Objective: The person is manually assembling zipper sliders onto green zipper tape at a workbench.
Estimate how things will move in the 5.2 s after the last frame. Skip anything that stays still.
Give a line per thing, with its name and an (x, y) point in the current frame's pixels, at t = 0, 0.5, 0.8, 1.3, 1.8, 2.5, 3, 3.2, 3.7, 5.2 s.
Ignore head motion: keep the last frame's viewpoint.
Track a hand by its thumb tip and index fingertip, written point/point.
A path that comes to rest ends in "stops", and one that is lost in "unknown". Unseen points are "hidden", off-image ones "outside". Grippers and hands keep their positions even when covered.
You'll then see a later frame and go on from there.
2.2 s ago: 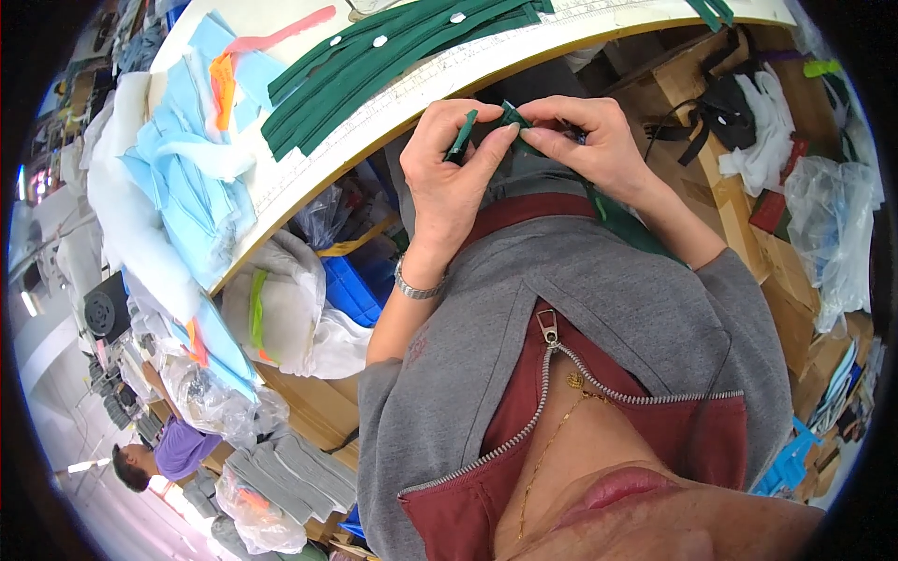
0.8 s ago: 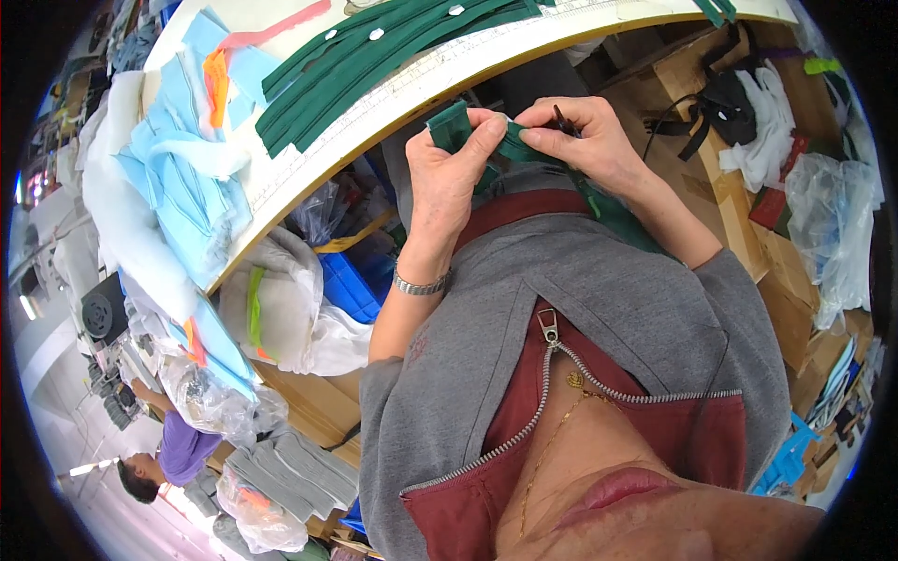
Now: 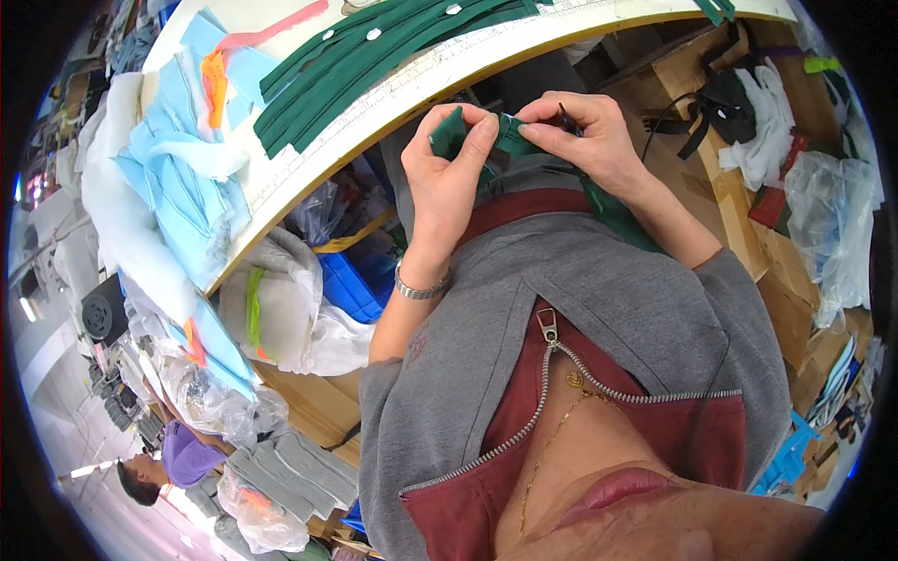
green fabric zipper tape: (505, 132) (488, 135) (510, 138) (508, 138) (504, 141) (501, 142) (511, 142) (499, 138) (482, 131) (482, 141)
black thread snips: (568, 122) (558, 142) (571, 115) (571, 116) (536, 131) (517, 134) (555, 130) (556, 140) (545, 150) (513, 140)
left hand: (493, 123)/(487, 125) (496, 132)/(483, 128) (493, 134)/(492, 141) (494, 135)/(499, 138) (492, 136)/(493, 142) (499, 143)/(492, 142) (500, 147)/(494, 144) (508, 143)/(490, 143) (474, 129)/(462, 127) (489, 133)/(479, 137)
right hand: (529, 132)/(522, 124) (525, 136)/(517, 120) (529, 131)/(520, 130) (527, 129)/(519, 128) (542, 146)/(544, 108) (537, 147)/(549, 131) (527, 155)/(529, 143) (522, 152)/(530, 137) (513, 157)/(520, 140) (525, 152)/(528, 133)

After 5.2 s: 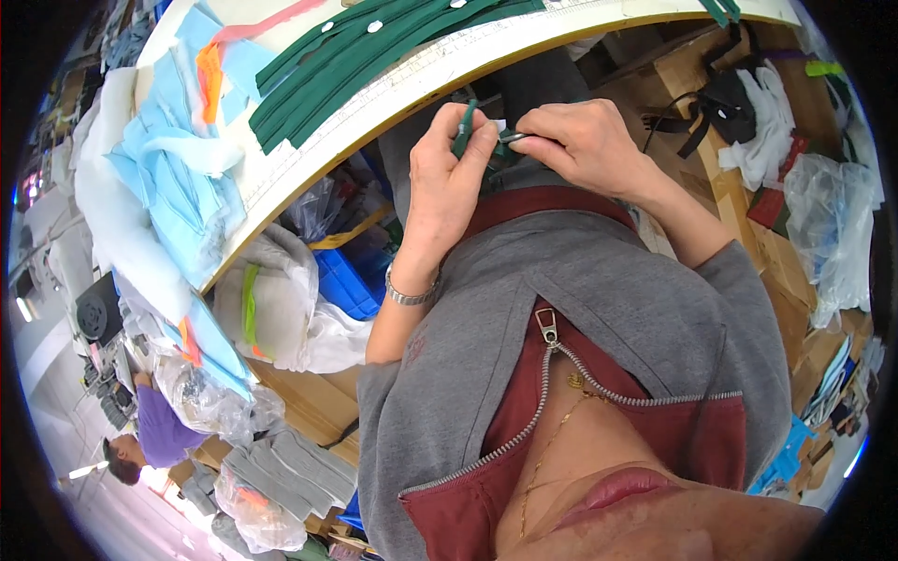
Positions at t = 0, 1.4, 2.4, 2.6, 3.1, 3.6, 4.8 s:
green fabric zipper tape: (484, 137) (399, 87) (453, 126) (467, 143) (462, 104) (488, 123) (495, 141)
black thread snips: (515, 137) (607, 56) (502, 82) (509, 68) (517, 113) (536, 98) (544, 134)
left hand: (491, 130)/(481, 134) (261, 130)/(263, 130) (484, 160)/(493, 105) (480, 124)/(478, 101) (462, 106)/(451, 106) (445, 107)/(436, 96) (473, 135)/(468, 124)
right hand: (527, 149)/(530, 130) (578, 79)/(584, 62) (464, 106)/(458, 100) (477, 98)/(474, 97) (470, 131)/(468, 86) (500, 111)/(491, 121) (508, 137)/(501, 117)

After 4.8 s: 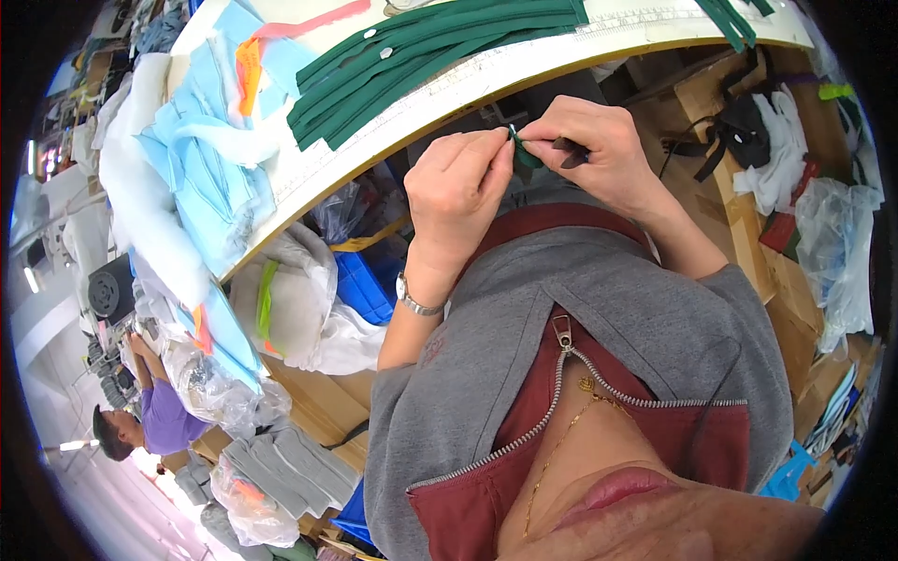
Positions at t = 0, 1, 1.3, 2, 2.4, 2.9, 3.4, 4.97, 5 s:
green fabric zipper tape: (525, 154) (533, 162) (529, 164) (529, 159) (519, 149) (524, 154) (529, 158) (575, 175) (601, 173)
black thread snips: (571, 150) (577, 140) (581, 144) (567, 154) (561, 126) (532, 140) (540, 141) (628, 162) (651, 138)
small white label: (512, 130) (513, 137) (516, 145) (507, 135) (505, 137) (516, 139) (522, 141) (301, 235) (256, 261)
left hand: (504, 147)/(500, 136) (506, 144)/(507, 141) (502, 146)/(511, 135) (497, 143)/(492, 131) (493, 135)/(501, 142) (507, 143)/(509, 151) (515, 147)/(514, 150) (495, 218)/(493, 242) (482, 216)/(482, 235)
right hand: (537, 150)/(532, 131) (539, 149)/(532, 141) (540, 155)/(530, 145) (537, 157)/(537, 142) (538, 142)/(540, 112) (551, 155)/(556, 134) (550, 154)/(542, 131) (599, 180)/(610, 174) (618, 153)/(630, 152)

